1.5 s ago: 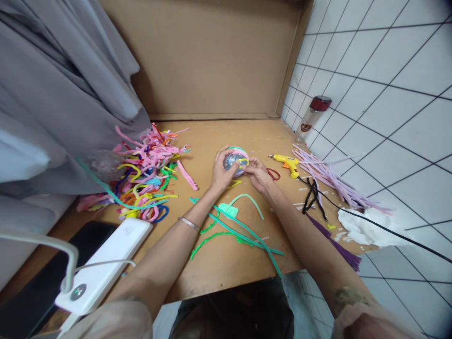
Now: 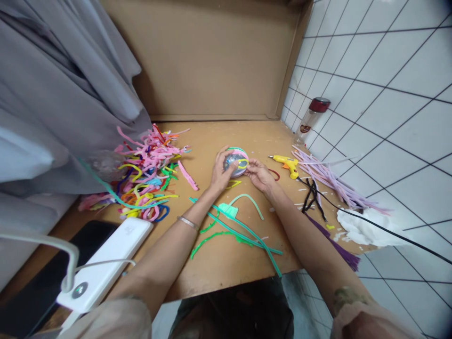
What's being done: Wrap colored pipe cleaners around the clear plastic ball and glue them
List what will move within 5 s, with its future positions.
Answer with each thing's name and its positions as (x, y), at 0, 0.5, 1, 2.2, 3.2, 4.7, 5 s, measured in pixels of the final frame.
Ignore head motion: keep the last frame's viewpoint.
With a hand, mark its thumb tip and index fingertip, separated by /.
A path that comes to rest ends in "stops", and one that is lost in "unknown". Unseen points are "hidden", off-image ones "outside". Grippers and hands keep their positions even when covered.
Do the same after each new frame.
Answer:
short yellow pipe cleaner: (242, 164) (244, 164) (242, 160) hidden hidden (246, 161) (251, 165)
short yellow pipe cleaner: (234, 184) (234, 184) (234, 184) (239, 162) (238, 161) (229, 162) (235, 165)
left hand: (237, 163)/(234, 153) (234, 162)/(235, 149) (230, 159)/(228, 146) (216, 155)/(223, 162) (230, 161)/(231, 163) (221, 159)/(224, 165) (229, 159)/(229, 166)
right hand: (243, 167)/(248, 162) (257, 155)/(261, 158) (252, 159)/(254, 162) (244, 157)/(246, 160) (245, 157)/(250, 155) (233, 169)/(244, 142) (237, 176)/(250, 148)

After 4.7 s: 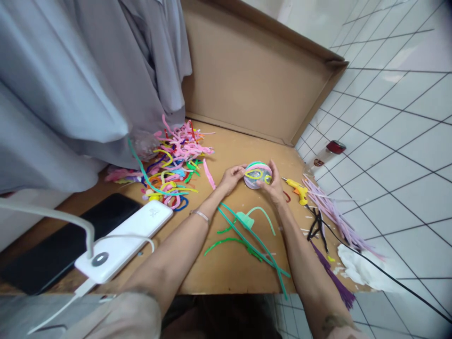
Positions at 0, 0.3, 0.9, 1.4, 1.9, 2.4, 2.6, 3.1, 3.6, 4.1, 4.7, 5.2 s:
right hand: (255, 181)/(268, 160) (257, 189)/(271, 167) (254, 186)/(269, 165) (255, 184)/(257, 173) (254, 184)/(256, 176) (258, 182)/(256, 174) (257, 181)/(255, 174) (258, 179)/(256, 172) stops

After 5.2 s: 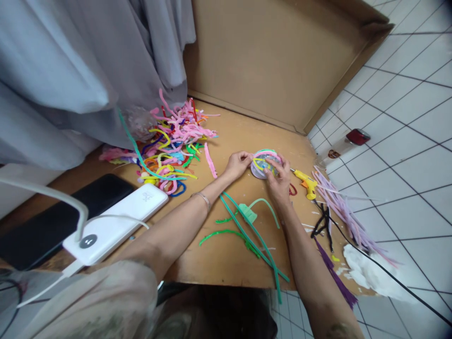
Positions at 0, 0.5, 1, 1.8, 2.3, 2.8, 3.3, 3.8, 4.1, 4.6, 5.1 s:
right hand: (264, 169)/(265, 161) (264, 168)/(265, 160) (264, 167)/(280, 151) (264, 170)/(278, 153) (266, 174)/(274, 156) unknown

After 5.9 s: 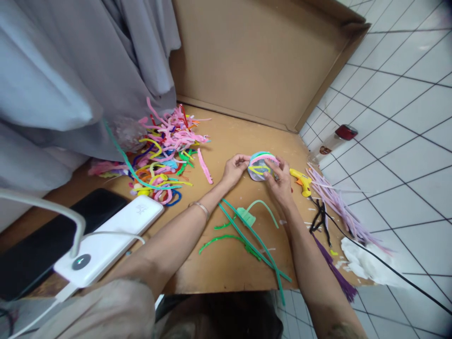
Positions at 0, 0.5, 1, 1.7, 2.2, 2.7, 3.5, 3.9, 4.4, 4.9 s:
short yellow pipe cleaner: (256, 169) (258, 169) (258, 169) (257, 168) (256, 167) (255, 166) (254, 166) (254, 166) (254, 165) (248, 161)

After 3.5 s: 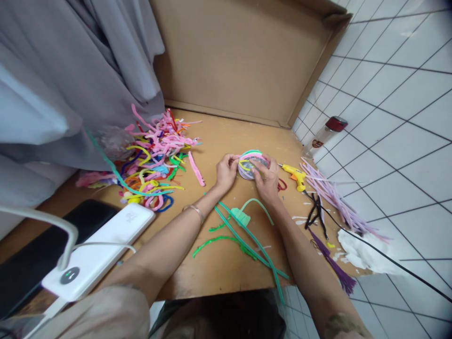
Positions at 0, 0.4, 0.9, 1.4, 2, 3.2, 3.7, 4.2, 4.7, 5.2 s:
clear plastic ball wrapped in pipe cleaners: (251, 165) (251, 164) (252, 165) (249, 163) (249, 163) (252, 165) (238, 165) (244, 174) stops
short yellow pipe cleaner: (246, 165) (246, 164) (245, 164) (239, 161) (242, 159) (244, 163) (229, 157) (243, 171) (245, 175) (239, 172)
left hand: (238, 160)/(239, 161) (237, 163)/(242, 162) (248, 166)/(246, 158) (240, 160)/(241, 157) (242, 161)/(243, 157) (244, 162)/(244, 164) (234, 150)/(236, 151) (250, 163)/(252, 159) (254, 167)/(254, 163) (251, 167)/(249, 161)
right hand: (253, 168)/(249, 161) (254, 168)/(250, 160) (253, 167)/(249, 159) (252, 169)/(255, 152) (251, 173)/(241, 164) (251, 172)/(245, 167) (235, 183)/(231, 174) (260, 171)/(257, 175) (255, 169)/(252, 168) (270, 163)/(267, 162)

